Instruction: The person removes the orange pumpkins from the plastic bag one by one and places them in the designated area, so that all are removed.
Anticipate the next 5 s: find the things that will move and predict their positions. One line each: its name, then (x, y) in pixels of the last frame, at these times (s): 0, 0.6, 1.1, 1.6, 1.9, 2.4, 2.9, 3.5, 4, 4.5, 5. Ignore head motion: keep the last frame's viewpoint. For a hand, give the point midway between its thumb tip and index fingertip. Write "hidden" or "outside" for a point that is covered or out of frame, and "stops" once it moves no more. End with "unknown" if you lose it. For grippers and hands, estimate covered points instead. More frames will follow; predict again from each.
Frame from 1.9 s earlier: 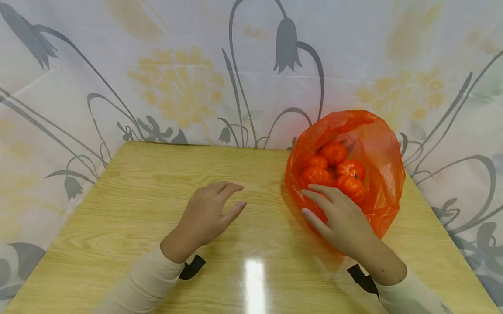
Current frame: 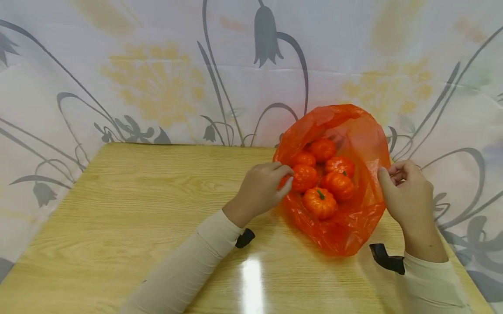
red plastic bag: (333, 178) (333, 178) (331, 181) (330, 184) (329, 184) (329, 183) (329, 182) (330, 182) (326, 184) stops
small orange pumpkin: (304, 178) (304, 178) (306, 176) (306, 177) (305, 177) (305, 176) (310, 171) (309, 156) (280, 153) (248, 163) (231, 170)
left hand: (293, 178) (307, 171) (307, 169) (305, 172) (305, 174) (306, 174) (310, 169) (307, 156) (279, 155) (249, 165) (234, 172)
right hand: (385, 171) (384, 172) (386, 171) (385, 172) (385, 172) (382, 173) (382, 172) (380, 171) (376, 172) (374, 172) (371, 171)

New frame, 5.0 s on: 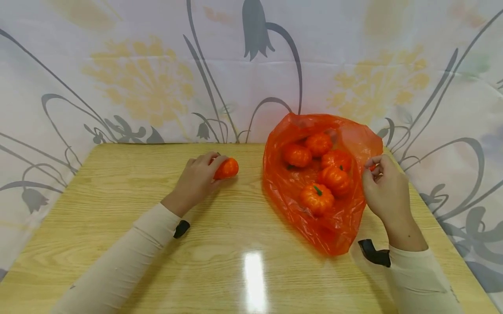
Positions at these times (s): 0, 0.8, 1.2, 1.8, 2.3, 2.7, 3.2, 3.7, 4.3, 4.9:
left hand: (228, 171) (223, 177) (225, 179) (220, 180) (219, 178) (218, 175) (225, 177) (244, 181) (275, 184) (308, 188)

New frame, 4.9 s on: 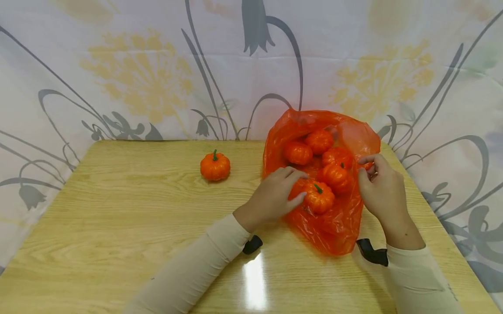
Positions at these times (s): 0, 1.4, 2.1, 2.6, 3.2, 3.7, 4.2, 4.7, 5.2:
small orange pumpkin: (318, 197) (318, 197) (317, 197) (317, 196) (306, 188) (269, 186) (234, 175) (199, 173) (185, 170)
left hand: (308, 186) (317, 194) (317, 195) (317, 194) (307, 187) (269, 183) (235, 174) (199, 171) (186, 168)
right hand: (362, 165) (362, 165) (361, 165) (361, 166) (358, 167) (357, 167) (358, 166) (354, 168) (352, 169)

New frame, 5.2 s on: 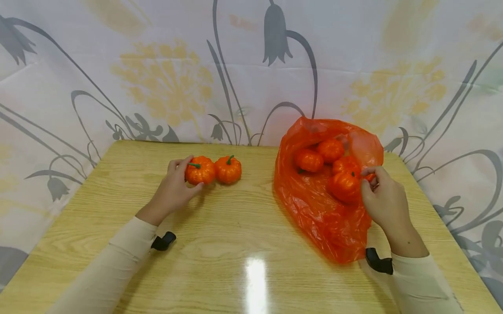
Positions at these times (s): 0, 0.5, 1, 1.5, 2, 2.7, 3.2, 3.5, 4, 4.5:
left hand: (201, 169) (201, 166) (205, 164) (207, 164) (207, 164) (207, 163) (206, 159) (213, 154) (246, 162) (291, 175)

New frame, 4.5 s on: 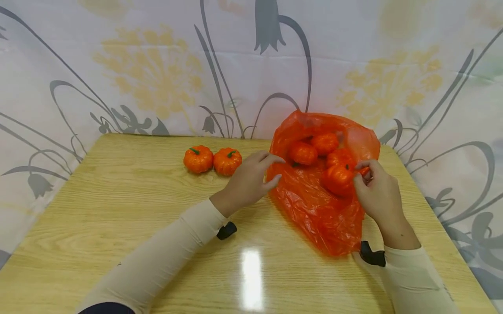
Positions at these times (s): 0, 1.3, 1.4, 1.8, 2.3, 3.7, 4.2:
small orange pumpkin: (303, 154) (306, 153) (307, 154) (314, 151) (322, 157) (283, 164) (260, 173)
left hand: (285, 169) (307, 152) (307, 151) (312, 152) (318, 155) (282, 163) (261, 173)

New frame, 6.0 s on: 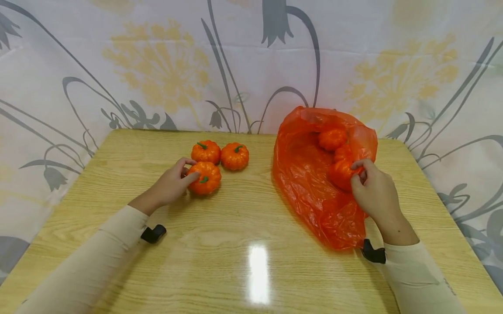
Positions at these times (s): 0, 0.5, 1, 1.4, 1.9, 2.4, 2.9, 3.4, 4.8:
small orange pumpkin: (204, 178) (189, 175) (175, 167) (171, 158) stops
left hand: (202, 169) (188, 164) (173, 156) (166, 150) (169, 155) (159, 147) (223, 153) (311, 166) (348, 176)
right hand: (355, 172) (354, 172) (354, 172) (356, 171) (368, 166) (367, 166) (371, 165) (373, 165) (382, 164)

